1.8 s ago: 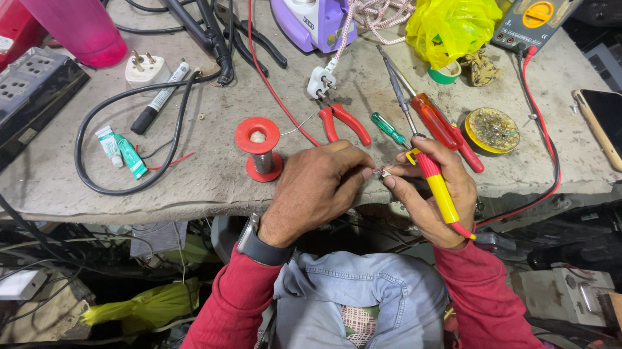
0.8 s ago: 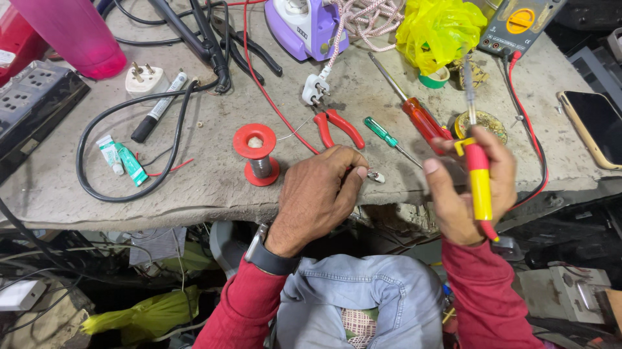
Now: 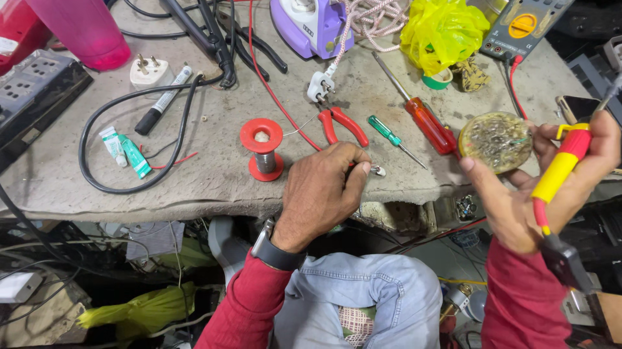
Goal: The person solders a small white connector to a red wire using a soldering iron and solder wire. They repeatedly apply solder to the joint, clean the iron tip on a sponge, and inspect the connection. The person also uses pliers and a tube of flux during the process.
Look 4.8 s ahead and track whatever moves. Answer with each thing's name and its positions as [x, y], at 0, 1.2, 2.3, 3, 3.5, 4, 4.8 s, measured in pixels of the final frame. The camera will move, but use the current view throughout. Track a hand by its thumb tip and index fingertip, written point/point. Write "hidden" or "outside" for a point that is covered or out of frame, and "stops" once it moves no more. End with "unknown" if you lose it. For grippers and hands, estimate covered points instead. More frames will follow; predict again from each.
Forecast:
yellow and red soldering iron: [573, 147] [425, 181] [562, 133] outside [601, 162] [495, 177] [490, 177]
round yellow flux tin: [496, 142] [393, 177] [497, 136] stops
right hand: [469, 168]/[583, 132] [383, 205]/[431, 147] [481, 147]/[578, 114] outside/[609, 161] outside/[589, 173] [502, 187]/[484, 177] [496, 183]/[478, 180]

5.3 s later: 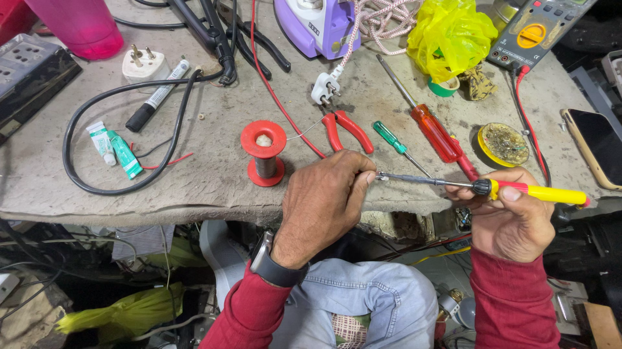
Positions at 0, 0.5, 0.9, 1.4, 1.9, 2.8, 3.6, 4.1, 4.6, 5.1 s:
yellow and red soldering iron: [502, 189] [502, 188] [502, 188] [505, 187] [503, 185] [505, 185] [457, 184] [453, 179] [452, 180] [460, 184]
small white connector on red wire: [382, 177] [382, 175] [382, 175] [383, 175] [383, 175] [385, 174] [391, 179] [396, 187] stops
left hand: [374, 177]/[368, 170] [372, 176]/[368, 170] [373, 175]/[368, 169] [374, 175]/[368, 168] [373, 175]/[367, 169] [375, 174]/[369, 168] [379, 175]/[374, 161] [380, 187]/[378, 166] [381, 186]/[377, 164] [383, 186]/[377, 160]
right hand: [509, 197]/[489, 192] [510, 196]/[490, 191] [510, 196]/[489, 190] [516, 193]/[492, 189] [514, 191]/[494, 190] [520, 192]/[499, 193] [396, 202]/[461, 165] [395, 194]/[454, 154] [396, 196]/[452, 156] [396, 199]/[457, 159]

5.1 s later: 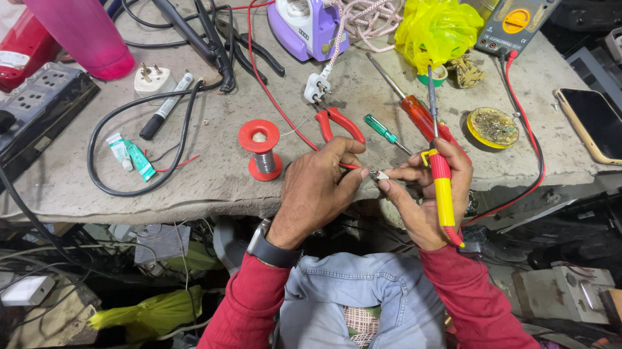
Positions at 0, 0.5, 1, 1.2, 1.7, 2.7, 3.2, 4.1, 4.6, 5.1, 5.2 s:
yellow and red soldering iron: [440, 166] [436, 163] [437, 161] [441, 163] [441, 166] [452, 168] [455, 166] [443, 167] stops
left hand: [366, 172]/[360, 149] [365, 173]/[362, 156] [362, 174]/[362, 151] [365, 175]/[363, 162] [372, 176]/[366, 168] [375, 182]/[370, 176] [374, 181]/[370, 165] [373, 182]/[368, 175] [383, 185]/[375, 173] [376, 172]/[369, 173] [371, 166]/[369, 164]
right hand: [383, 185]/[435, 142] [383, 183]/[432, 139] [383, 185]/[434, 138] [384, 186]/[437, 140] [385, 186]/[440, 142] [392, 188]/[451, 143] [393, 187]/[453, 143] [391, 183]/[441, 141] stops

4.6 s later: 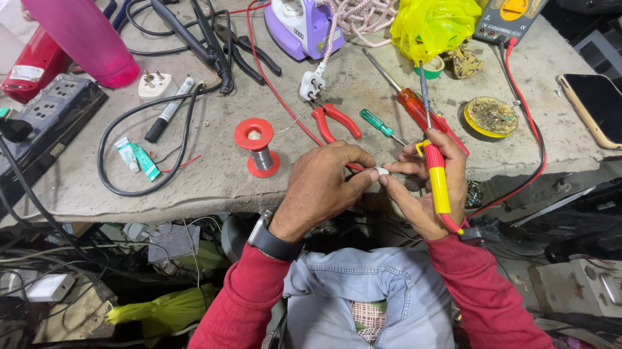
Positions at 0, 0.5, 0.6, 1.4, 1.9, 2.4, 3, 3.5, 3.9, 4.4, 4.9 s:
yellow and red soldering iron: [433, 157] [434, 156] [434, 155] [436, 155] [435, 153] [431, 149] [429, 151] [428, 153] [506, 189] [481, 240] [462, 237]
left hand: [375, 178]/[367, 167] [367, 166]/[362, 167] [362, 161]/[361, 159] [360, 173]/[363, 162] [362, 171]/[359, 164] [359, 176]/[361, 167] [357, 174]/[362, 166] stops
right hand: [383, 177]/[431, 131] [384, 177]/[432, 132] [384, 177]/[433, 132] [384, 178]/[433, 132] [383, 177]/[431, 129] [382, 174]/[427, 126] [381, 173]/[424, 129] [383, 176]/[426, 131] [485, 195]/[513, 171] [469, 242]/[486, 221] [447, 236]/[462, 217]

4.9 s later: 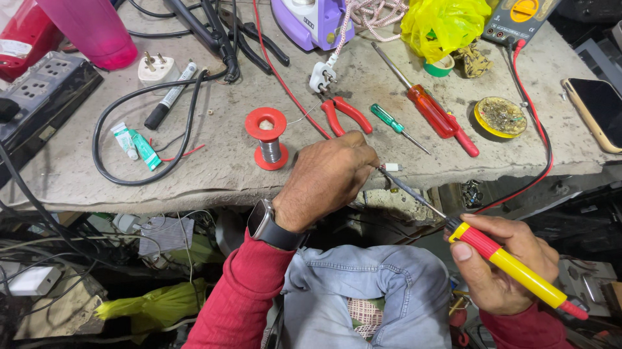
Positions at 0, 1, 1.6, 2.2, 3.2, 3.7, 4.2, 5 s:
yellow and red soldering iron: [474, 238] [470, 237] [471, 237] [475, 241] [533, 267] [621, 262] outside [590, 195]
right hand: [459, 238]/[474, 218] [459, 236]/[473, 216] [461, 237]/[477, 218] [461, 239]/[481, 222] [529, 272]/[537, 240] outside outside [556, 200]/[565, 206]

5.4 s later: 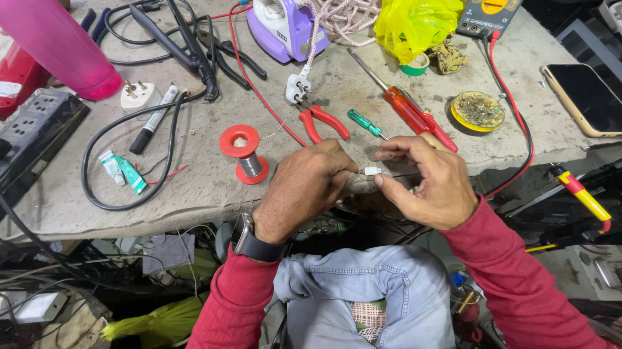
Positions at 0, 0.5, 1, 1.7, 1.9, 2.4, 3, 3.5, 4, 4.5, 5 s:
small white connector on red wire: [371, 171] [371, 170] [371, 169] [374, 164] [373, 163] [376, 163] [380, 159] [384, 157] [384, 154] [384, 161] [386, 164]
left hand: [347, 174]/[354, 171] [347, 177]/[353, 172] [352, 177]/[355, 157] [356, 170]/[352, 134] [358, 170]/[349, 126] [356, 169]/[356, 147] [359, 164]/[363, 114] [363, 169]/[348, 111] [364, 165]/[339, 114] [366, 171]/[351, 124] [361, 170]/[353, 156]
right hand: [382, 179]/[389, 147] [373, 180]/[380, 151] [380, 171]/[391, 144] [381, 169]/[384, 162] [380, 170]/[384, 163] [383, 168]/[386, 159] [385, 166]/[391, 149] [380, 169]/[411, 136] [380, 171]/[405, 138] [386, 168]/[385, 153] [389, 173]/[389, 158]

